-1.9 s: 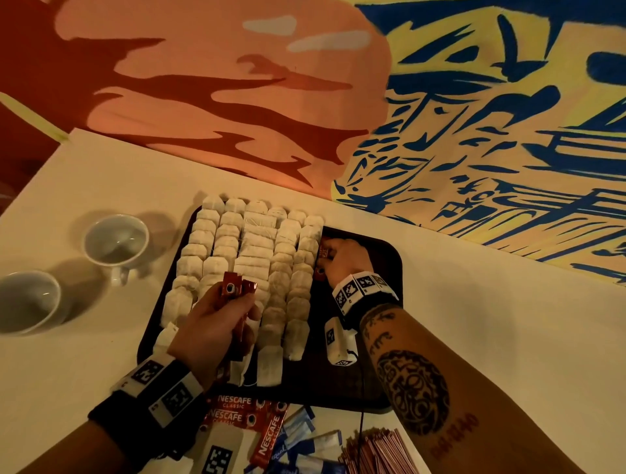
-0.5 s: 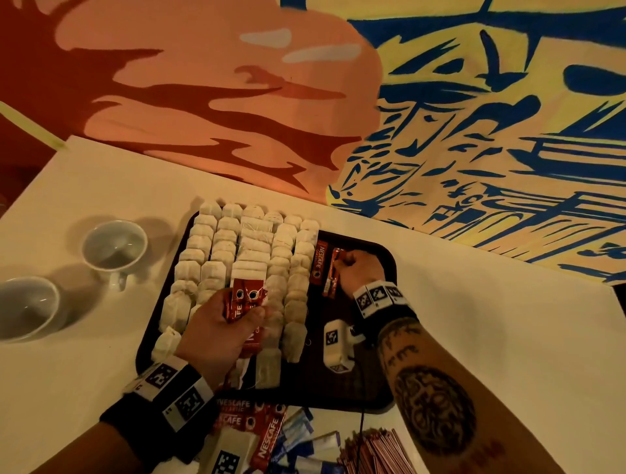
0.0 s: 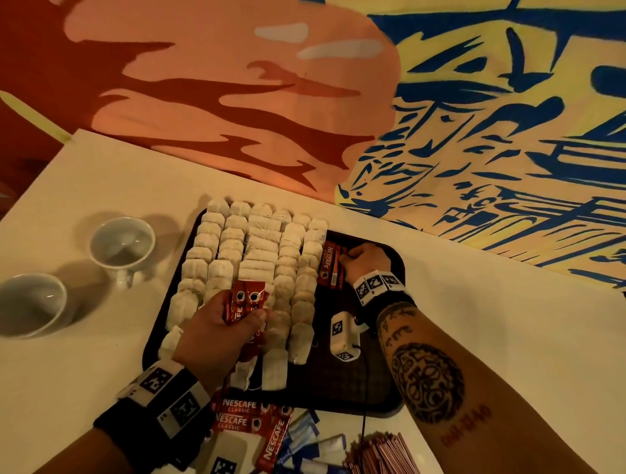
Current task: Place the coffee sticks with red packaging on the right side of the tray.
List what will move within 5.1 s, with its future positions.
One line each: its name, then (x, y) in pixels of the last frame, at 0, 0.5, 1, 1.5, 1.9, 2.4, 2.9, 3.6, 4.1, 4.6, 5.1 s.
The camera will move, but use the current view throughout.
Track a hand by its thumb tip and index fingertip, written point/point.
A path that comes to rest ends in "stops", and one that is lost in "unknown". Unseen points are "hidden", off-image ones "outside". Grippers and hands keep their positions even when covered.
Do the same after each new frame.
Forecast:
bunch of red coffee sticks: (246, 311) (267, 315) (274, 328) (265, 328) (269, 325) (284, 329) (298, 353) (269, 347) (274, 344) (269, 335) (289, 343)
red Nescafe coffee stick: hidden (280, 318) (337, 317) (320, 314) stops
red Nescafe coffee stick: hidden hidden hidden hidden hidden (300, 332) (345, 322) (334, 315) stops
left hand: (262, 306)/(258, 297) (287, 313)/(280, 309) (300, 333)/(285, 330) (288, 330)/(276, 328) (290, 327)/(280, 326) (300, 326)/(303, 328) (314, 349)/(316, 353) (278, 340)/(280, 349) (282, 338)/(283, 344) (277, 329)/(282, 338) (307, 340)/(309, 325)
right hand: (342, 253)/(349, 253) (325, 265)/(320, 268) (336, 297)/(339, 297) (320, 293)/(328, 292) (318, 297)/(328, 296) (303, 307)/(302, 308) (359, 294)/(358, 302) (333, 285)/(342, 288) (340, 276)/(344, 275) (347, 260)/(346, 257) (316, 337)/(315, 340)

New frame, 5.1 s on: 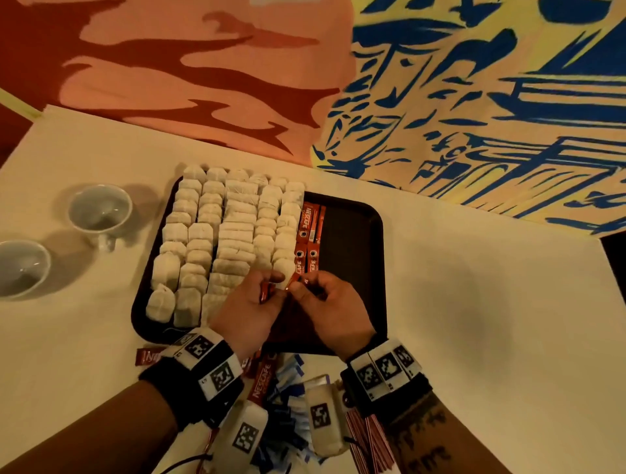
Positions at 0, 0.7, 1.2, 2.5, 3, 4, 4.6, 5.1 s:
bunch of red coffee sticks: (267, 290) (237, 310) (246, 306) hidden hidden hidden hidden hidden
red Nescafe coffee stick: (292, 282) (301, 318) (292, 322) (293, 316) stops
red Nescafe coffee stick: hidden hidden hidden (322, 305) (308, 320) stops
left hand: (284, 286)/(285, 274) (253, 304)/(259, 300) (262, 300)/(270, 299) (271, 301)/(281, 304) (251, 294)/(264, 298) (232, 262)/(247, 252) (200, 280)/(217, 273) (182, 287)/(198, 281)
right hand: (291, 283)/(291, 287) (299, 295)/(307, 288) (293, 297)/(307, 291) (325, 282)/(327, 278) (305, 298)/(315, 294) (313, 233)/(316, 235) (303, 209)/(311, 214) (312, 205)/(320, 221)

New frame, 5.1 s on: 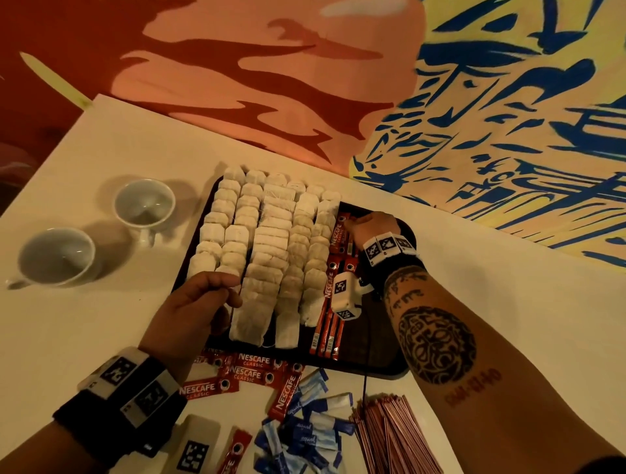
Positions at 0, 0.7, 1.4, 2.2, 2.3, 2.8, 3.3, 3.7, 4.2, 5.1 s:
red Nescafe coffee stick: (207, 388) (207, 388) (243, 417) (224, 398) (231, 400) (243, 470) (231, 451) (236, 407) (335, 297) (356, 234)
red Nescafe coffee stick: (234, 452) (234, 452) (234, 452) (234, 452) (234, 452) (222, 465) (214, 420) (215, 388) (308, 296) (257, 266)
left hand: (220, 291)/(238, 287) (194, 401)/(205, 368) (223, 395)/(226, 363) (195, 381)/(203, 372) (206, 376)/(214, 370) (250, 472)/(230, 436) (221, 444)/(210, 435) (230, 399)/(225, 409) (324, 308)/(322, 294) (268, 280)/(271, 292)
right hand: (348, 217)/(353, 233) (368, 255)/(372, 251) (355, 301)/(361, 283) (356, 307)/(358, 285) (356, 308)/(358, 285) (360, 314)/(359, 286) (357, 315)/(357, 287) (365, 308)/(360, 286) (319, 296)/(319, 299) (352, 227)/(360, 233)

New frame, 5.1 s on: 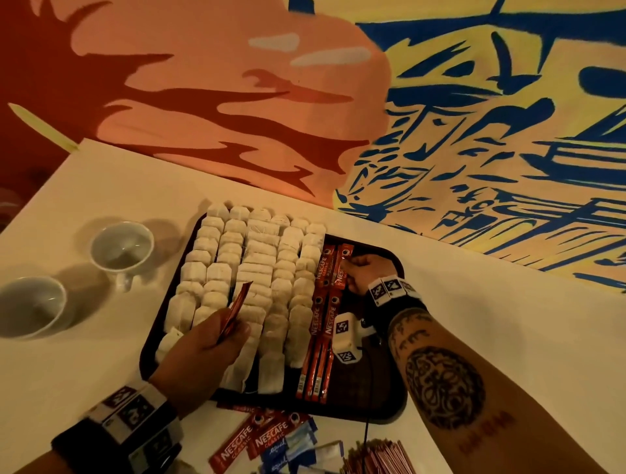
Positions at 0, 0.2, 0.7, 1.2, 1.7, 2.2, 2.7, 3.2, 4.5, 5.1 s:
red Nescafe coffee stick: (235, 309) (236, 314) (242, 319) (295, 322) (341, 305) (324, 313) (331, 311) stops
red Nescafe coffee stick: hidden hidden hidden hidden hidden hidden (277, 342) (318, 351) (345, 266) (339, 259)
left hand: (246, 323)/(249, 336) (246, 326)/(246, 343) (254, 331)/(257, 345) (301, 339)/(306, 361) (287, 353)/(290, 363) (266, 351)/(268, 367) (276, 346)/(294, 347) (309, 359)/(311, 370) (271, 348)/(283, 350) (265, 347)/(276, 347)
right hand: (338, 259)/(346, 264) (333, 259)/(345, 263) (328, 256)/(344, 260) (316, 293)/(308, 292) (342, 299)/(341, 303) (314, 299)/(324, 298) (328, 301)/(329, 305) (320, 344)/(321, 340) (344, 269)/(344, 275) (333, 263)/(338, 262)

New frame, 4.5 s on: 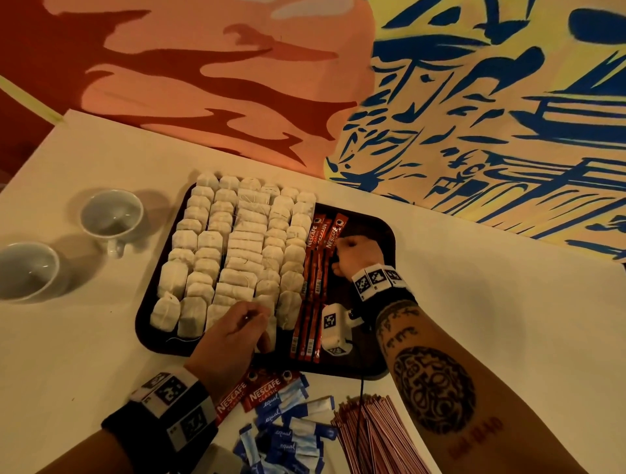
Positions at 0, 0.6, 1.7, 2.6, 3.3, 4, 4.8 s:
red Nescafe coffee stick: (270, 389) (270, 389) (270, 389) (270, 389) (270, 389) (270, 389) (261, 379)
red Nescafe coffee stick: (233, 396) (233, 396) (233, 396) (233, 396) (247, 385) (251, 392) (241, 383)
red Nescafe coffee stick: hidden hidden (237, 375) hidden hidden (243, 384) (232, 394)
left hand: (262, 308)/(273, 310) (255, 307)/(266, 308) (216, 342)/(232, 323) (243, 416)/(240, 365) (232, 397)/(239, 379) (232, 396)/(235, 382) (259, 405)/(250, 396)
right hand: (335, 237)/(336, 243) (324, 232)/(330, 232) (310, 330)/(322, 331) (310, 342)/(319, 332) (311, 319)/(322, 306) (314, 360)/(316, 357) (322, 347)/(327, 334)

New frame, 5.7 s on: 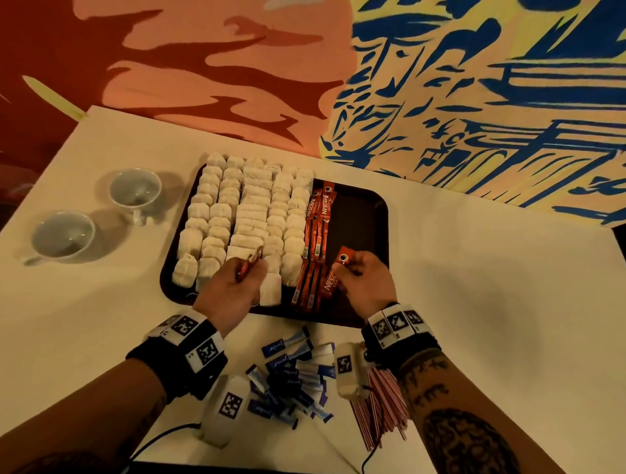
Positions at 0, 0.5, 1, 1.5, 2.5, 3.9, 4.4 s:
red Nescafe coffee stick: (336, 271) (314, 288) stops
red Nescafe coffee stick: (252, 260) (257, 256) (281, 267) (296, 247) (321, 200) (330, 200) (330, 200)
red Nescafe coffee stick: (243, 269) (243, 263) (259, 270) (262, 258) (243, 245) hidden hidden
left hand: (263, 258)/(258, 276) (258, 259)/(268, 274) (283, 272)/(281, 276) (287, 259)/(283, 254) (264, 241)/(268, 243) (272, 269)/(278, 260) (268, 270)/(276, 261)
right hand: (333, 263)/(340, 259) (309, 283)/(322, 281) (316, 272)/(330, 279) (300, 246)/(298, 255) (317, 185)/(330, 183) (308, 227)/(318, 228) (337, 206)/(340, 206)

